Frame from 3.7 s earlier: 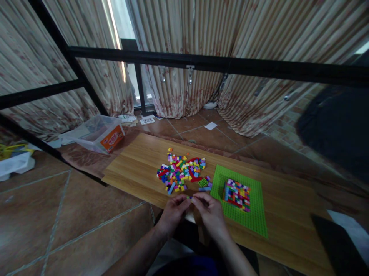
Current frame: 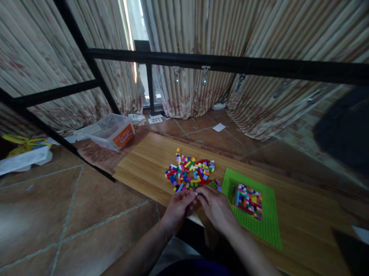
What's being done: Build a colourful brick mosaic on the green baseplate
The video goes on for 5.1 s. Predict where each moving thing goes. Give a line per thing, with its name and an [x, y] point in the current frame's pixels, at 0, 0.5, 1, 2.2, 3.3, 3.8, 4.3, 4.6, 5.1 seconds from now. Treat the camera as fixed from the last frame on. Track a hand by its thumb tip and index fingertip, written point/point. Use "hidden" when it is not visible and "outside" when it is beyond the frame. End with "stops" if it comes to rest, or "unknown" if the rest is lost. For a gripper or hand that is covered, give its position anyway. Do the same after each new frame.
handful of small coloured bricks: [190, 209] [199, 211] [207, 216] hidden [177, 211] [178, 212] hidden hidden hidden
small white brick: [196, 194] [211, 210] [221, 214] [205, 222] hidden hidden hidden hidden hidden
left hand: [195, 192]/[195, 198] [212, 208]/[209, 214] [223, 216]/[219, 222] [210, 222]/[211, 226] [179, 197]/[183, 204] [182, 200]/[186, 203] [189, 198]/[190, 207] [194, 204]/[193, 211] [204, 213]/[201, 227]
right hand: [199, 195]/[194, 196] [213, 211]/[211, 210] [224, 218]/[218, 211] [209, 228]/[200, 221] [184, 182]/[181, 181] [190, 184]/[188, 184] [195, 201]/[193, 206] [197, 206]/[195, 209] [204, 218]/[202, 229]

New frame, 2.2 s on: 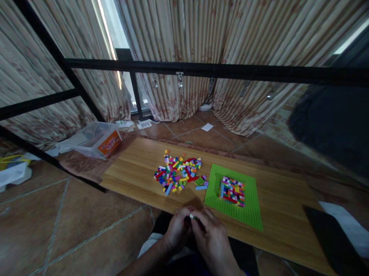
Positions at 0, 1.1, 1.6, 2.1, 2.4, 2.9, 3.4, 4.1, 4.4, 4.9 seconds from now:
handful of small coloured bricks: hidden [166, 211] [166, 211] hidden hidden hidden [181, 224] [178, 217] [176, 214] [175, 212]
left hand: [196, 217]/[197, 220] [167, 197]/[171, 204] [170, 199]/[174, 202] [176, 196]/[177, 205] [180, 201]/[180, 209] [190, 209]/[189, 222] [188, 215]/[189, 217] [181, 202]/[183, 211] [179, 198]/[182, 207] [183, 200]/[183, 211]
right hand: [194, 221]/[186, 216] [172, 182]/[169, 182] [178, 184]/[176, 184] [182, 198]/[181, 204] [184, 203]/[182, 207] [190, 213]/[189, 224] [184, 224]/[176, 227] [189, 188]/[184, 187] [187, 187]/[183, 189] [185, 205]/[183, 212]

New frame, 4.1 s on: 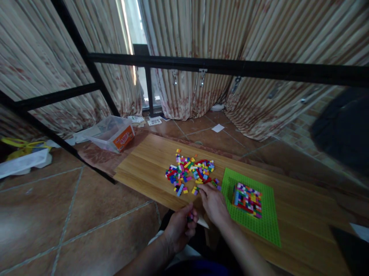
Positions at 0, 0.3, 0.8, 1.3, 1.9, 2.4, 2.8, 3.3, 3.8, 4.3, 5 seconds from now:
handful of small coloured bricks: [190, 219] [188, 215] [187, 214] [187, 212] [180, 201] [177, 190] [174, 193] [173, 190] [182, 203] [181, 198] [183, 196]
small pink and yellow brick piece: hidden hidden hidden hidden hidden hidden [176, 157] [175, 163] [186, 192] [183, 196] [185, 193]
left hand: [193, 204]/[195, 214] [191, 199]/[194, 208] [196, 202]/[195, 213] [193, 200]/[192, 205] [183, 188]/[186, 198] [179, 180]/[183, 185] [175, 185]/[179, 190] [176, 181]/[179, 184] [186, 189]/[187, 193] [183, 191]/[185, 195] [186, 189]/[188, 191]
right hand: [202, 190]/[196, 188] [199, 188]/[195, 190] [198, 208]/[196, 214] [193, 207]/[185, 205] [196, 155]/[193, 156] [182, 166]/[177, 165] [176, 155]/[177, 157] [176, 162]/[174, 163] [188, 192]/[184, 190] [182, 155]/[182, 157] [192, 164]/[188, 164]

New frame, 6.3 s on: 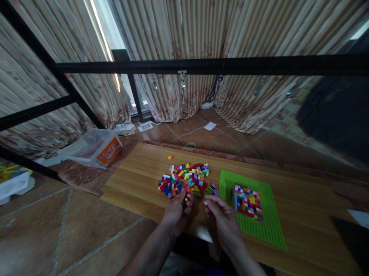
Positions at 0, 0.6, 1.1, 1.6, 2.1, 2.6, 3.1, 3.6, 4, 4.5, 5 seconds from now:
handful of small coloured bricks: [186, 200] [196, 211] [210, 229] [225, 258] [240, 271] [237, 259] [239, 258] [240, 259] [238, 245] [232, 237] [235, 242]
small white brick: [205, 202] [206, 199] [271, 228] outside [299, 243] [249, 191] [246, 188] [244, 188] hidden hidden hidden
left hand: [187, 189]/[190, 192] [199, 203]/[201, 205] [214, 220]/[214, 221] [235, 243]/[235, 244] [252, 256]/[250, 258] [242, 248]/[241, 254] [245, 247]/[245, 255] [246, 248]/[246, 255] [241, 233]/[241, 240] [237, 223]/[236, 230] [239, 226]/[240, 239]
right hand: [208, 200]/[205, 198] [211, 201]/[206, 199] [279, 233]/[271, 223] outside/[330, 268] [307, 251]/[296, 242] [252, 192]/[249, 191] [246, 190]/[245, 186] [244, 190]/[242, 186] [246, 190]/[244, 185] [245, 233]/[239, 223] [249, 234]/[240, 229]

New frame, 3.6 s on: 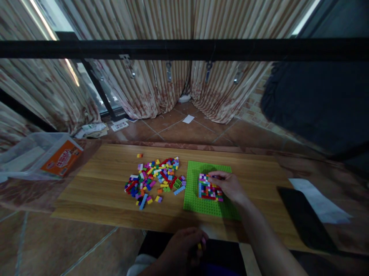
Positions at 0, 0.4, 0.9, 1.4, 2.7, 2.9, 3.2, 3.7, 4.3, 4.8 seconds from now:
handful of small coloured bricks: [200, 245] [198, 233] [193, 227] [193, 232] [199, 252] [199, 252] [200, 252] [194, 234] stops
left hand: [205, 234]/[206, 240] [201, 221]/[202, 228] [196, 213]/[198, 219] [197, 216]/[200, 227] [207, 238]/[209, 246] [207, 239]/[210, 246] [207, 239]/[210, 247] [199, 219]/[202, 227] [201, 217]/[204, 222] [199, 216]/[201, 227]
right hand: [208, 179]/[208, 175] [209, 179]/[210, 174] [203, 221]/[199, 212] [206, 221]/[200, 217] [211, 178]/[213, 176] [210, 178]/[211, 175] [209, 179]/[209, 176] [220, 202]/[217, 197] [198, 235]/[197, 235] [207, 226]/[200, 226]

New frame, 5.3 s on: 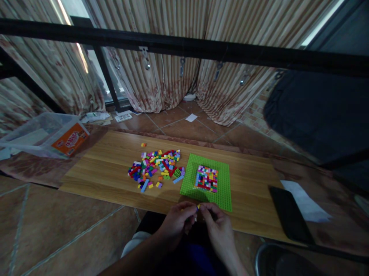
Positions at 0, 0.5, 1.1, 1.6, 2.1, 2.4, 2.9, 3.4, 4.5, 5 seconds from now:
handful of small coloured bricks: [190, 215] [186, 211] [180, 202] [179, 203] [178, 203] [178, 203] [178, 203] hidden hidden hidden
small yellow brick: [199, 206] [199, 204] [215, 175] [211, 172] hidden hidden hidden hidden hidden hidden
left hand: [198, 206]/[197, 212] [200, 206]/[198, 212] [192, 197]/[190, 201] [191, 197]/[190, 200] [191, 197]/[189, 200] [192, 198]/[190, 200] [191, 199]/[190, 201] [188, 197]/[189, 201] stops
right hand: [202, 206]/[198, 207] [201, 208]/[197, 207] [216, 174]/[214, 173] [212, 172]/[212, 171] [210, 171]/[211, 165] [209, 170]/[211, 165] [214, 168]/[212, 165] [210, 171]/[212, 166] [217, 180]/[215, 179] [215, 174]/[213, 173]

